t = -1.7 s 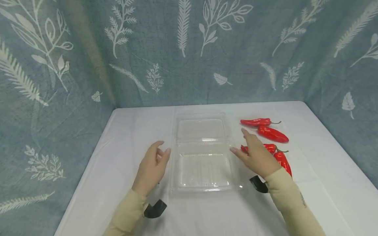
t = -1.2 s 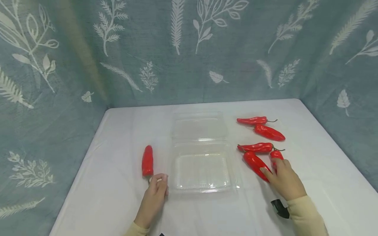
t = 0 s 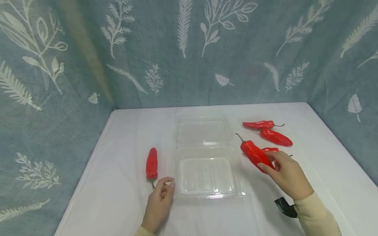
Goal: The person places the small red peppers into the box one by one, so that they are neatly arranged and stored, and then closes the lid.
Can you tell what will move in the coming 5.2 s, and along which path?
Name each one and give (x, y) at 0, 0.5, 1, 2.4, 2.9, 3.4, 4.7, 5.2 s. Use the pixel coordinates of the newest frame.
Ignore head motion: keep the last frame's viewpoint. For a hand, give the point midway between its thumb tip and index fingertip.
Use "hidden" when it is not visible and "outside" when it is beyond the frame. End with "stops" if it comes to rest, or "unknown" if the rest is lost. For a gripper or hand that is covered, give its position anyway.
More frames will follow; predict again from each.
red pepper: (257, 155) (219, 154) (205, 161) (204, 160) (199, 161) stops
right hand: (251, 159) (217, 155) (203, 160) (205, 158) (234, 142) (264, 155) (273, 171) (274, 173)

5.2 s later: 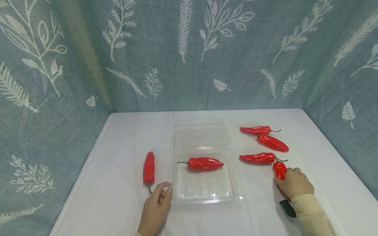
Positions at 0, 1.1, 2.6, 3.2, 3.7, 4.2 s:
plump red pepper: (282, 176) (325, 175) (208, 158) (200, 171) (201, 173) (200, 176)
right hand: (272, 177) (311, 180) (202, 159) (193, 169) (194, 172) (194, 175)

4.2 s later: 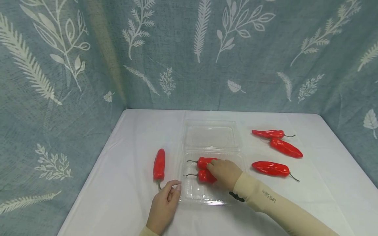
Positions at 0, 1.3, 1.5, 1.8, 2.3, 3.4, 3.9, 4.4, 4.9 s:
right hand: (205, 175) (227, 148) (245, 136) (256, 132) (258, 132) (257, 135) (255, 136) (255, 136) (258, 133)

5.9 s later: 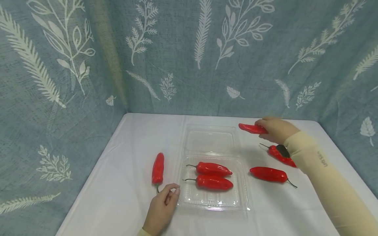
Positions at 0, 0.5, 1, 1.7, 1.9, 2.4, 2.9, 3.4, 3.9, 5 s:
slender red pepper: (256, 129) (242, 137) (233, 151) (220, 173) (216, 180) (214, 192) (213, 195) (213, 198) (212, 198) (216, 197)
right hand: (248, 133) (236, 141) (228, 153) (217, 175) (213, 184) (209, 192) (209, 194) (211, 196) (212, 196) (263, 154)

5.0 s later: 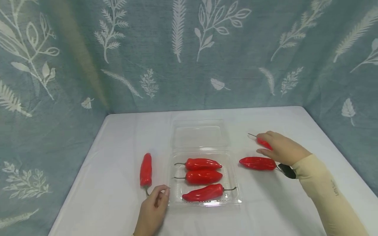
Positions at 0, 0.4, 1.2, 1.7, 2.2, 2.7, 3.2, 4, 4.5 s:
red pepper: (266, 144) (266, 144) (268, 143) (267, 143) (267, 143) (266, 141) (258, 137) (240, 135) (228, 136)
right hand: (249, 146) (256, 140) (255, 141) (255, 142) (255, 141) (254, 141) (247, 138) (229, 134) (218, 137)

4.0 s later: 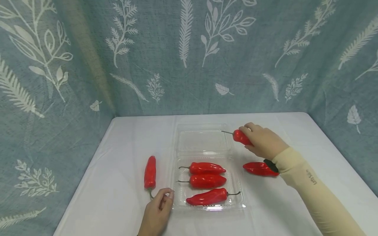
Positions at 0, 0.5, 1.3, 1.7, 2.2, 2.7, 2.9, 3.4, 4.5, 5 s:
red pepper: (245, 138) (234, 139) (210, 159) (207, 163) (206, 163) (207, 163) (212, 163) stops
long red pepper: (262, 169) (262, 169) (262, 169) (262, 169) (262, 169) (262, 169) (262, 169) (262, 169) (262, 169) (258, 162)
right hand: (234, 138) (223, 140) (201, 158) (198, 162) (197, 164) (198, 164) (200, 161) (225, 146) (249, 163) (250, 166)

